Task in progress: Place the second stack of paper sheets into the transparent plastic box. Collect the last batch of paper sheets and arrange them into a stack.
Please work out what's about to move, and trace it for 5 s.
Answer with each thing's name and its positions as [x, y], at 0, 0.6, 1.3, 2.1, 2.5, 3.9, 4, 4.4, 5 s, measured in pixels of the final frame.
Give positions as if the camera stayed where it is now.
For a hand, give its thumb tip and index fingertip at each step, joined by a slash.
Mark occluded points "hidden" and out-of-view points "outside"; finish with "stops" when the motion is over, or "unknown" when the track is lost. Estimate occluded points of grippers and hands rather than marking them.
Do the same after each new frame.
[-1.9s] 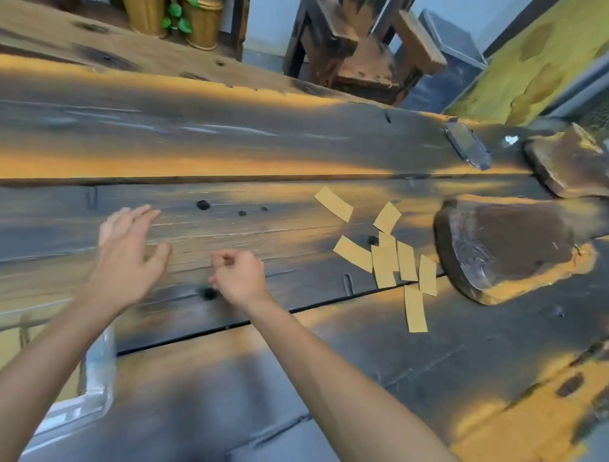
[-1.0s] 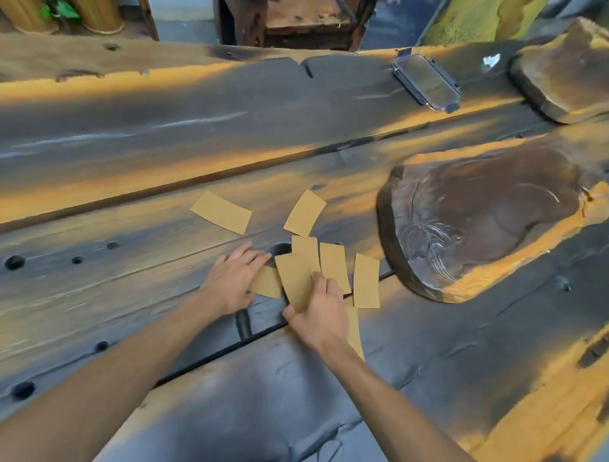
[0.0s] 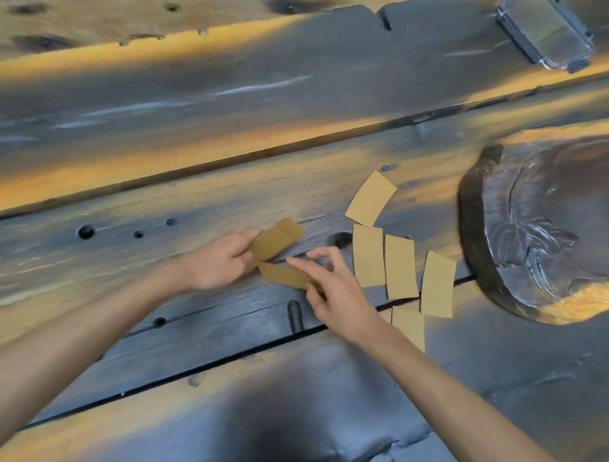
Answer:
first stack of tan paper sheets: [280, 259] [200, 427] [196, 440] [146, 461] outside outside outside outside outside
left hand: [248, 254]/[263, 249] [191, 429]/[201, 401] [155, 428]/[168, 409] outside/[141, 458] outside outside outside [19, 383]/[8, 334] [317, 289]/[320, 277]
right hand: [313, 286]/[290, 257] [233, 408]/[230, 388] [230, 398]/[217, 412] [151, 422]/[159, 455] outside outside outside [163, 354]/[166, 357] [400, 295]/[417, 276]

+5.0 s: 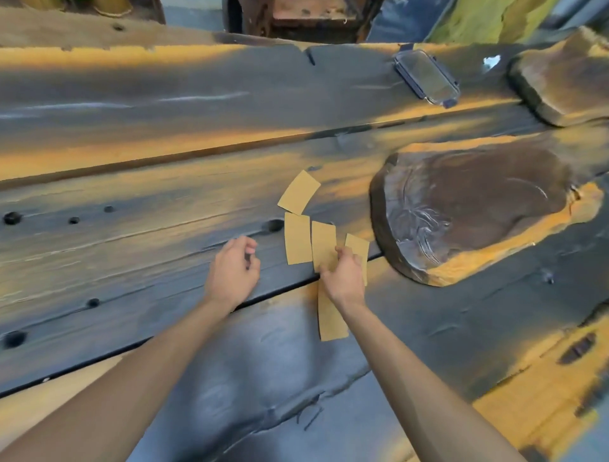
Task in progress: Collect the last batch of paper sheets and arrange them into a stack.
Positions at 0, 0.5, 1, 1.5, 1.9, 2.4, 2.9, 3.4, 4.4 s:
second stack of tan paper sheets: [324, 246] [315, 246] [318, 242] [329, 251] [279, 251] [143, 333] [80, 389] [69, 405] outside
left hand: [251, 260]/[254, 251] [307, 246]/[292, 234] [307, 248]/[308, 238] [314, 228]/[305, 237] [272, 239]/[277, 236] [115, 312]/[132, 326] [25, 390]/[31, 375] [27, 409]/[48, 397] outside
right hand: [323, 265]/[337, 251] [320, 261]/[330, 253] [336, 256]/[369, 253] [334, 243]/[337, 242] [280, 261]/[284, 241] [162, 332]/[140, 318] [116, 346]/[108, 342] [112, 354]/[92, 348] outside

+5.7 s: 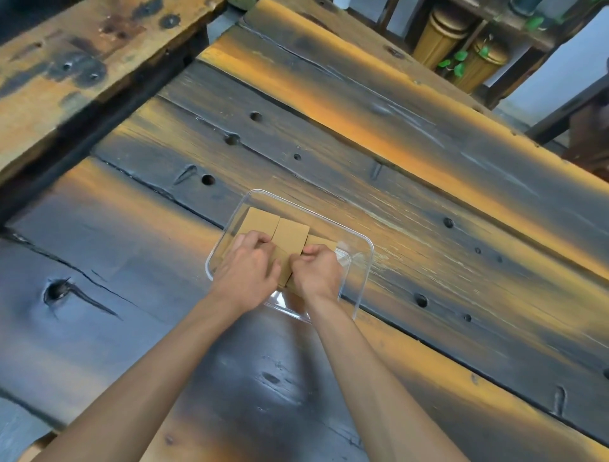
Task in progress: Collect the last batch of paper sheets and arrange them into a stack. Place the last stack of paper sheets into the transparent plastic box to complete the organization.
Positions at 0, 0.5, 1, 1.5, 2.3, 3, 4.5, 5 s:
second stack of tan paper sheets: [288, 248] [298, 257] hidden hidden hidden hidden hidden hidden
third stack of tan paper sheets: outside outside outside outside outside [601, 430] [574, 334] [518, 325]
left hand: [275, 260]/[269, 252] [383, 255]/[379, 200] [523, 331]/[545, 289] outside/[605, 341] outside outside [580, 304]/outside [559, 389]/[534, 320]
right hand: [298, 256]/[302, 250] [432, 283]/[439, 265] [590, 402]/[605, 385] outside outside outside [608, 378]/[605, 352] [558, 315]/[570, 289]

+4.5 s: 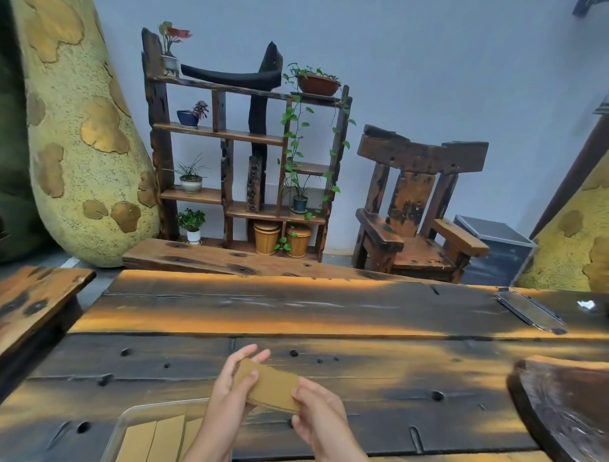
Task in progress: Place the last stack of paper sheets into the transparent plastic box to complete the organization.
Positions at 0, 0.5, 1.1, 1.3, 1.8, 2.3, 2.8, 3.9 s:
third stack of tan paper sheets: [269, 386] [264, 396] [202, 427] [194, 438] [195, 443] [192, 446] [192, 446] [192, 437]
left hand: [255, 374]/[260, 352] [277, 415]/[270, 390] [210, 438]/[181, 430] [179, 459]/[154, 429] outside/[160, 414] outside/[150, 405] outside/[150, 402] outside/[150, 402]
right hand: [289, 396]/[290, 386] [274, 382]/[269, 367] [213, 431]/[208, 426] [206, 431]/[201, 427] outside/[214, 417] outside/[213, 412] outside/[210, 414] outside/[188, 416]

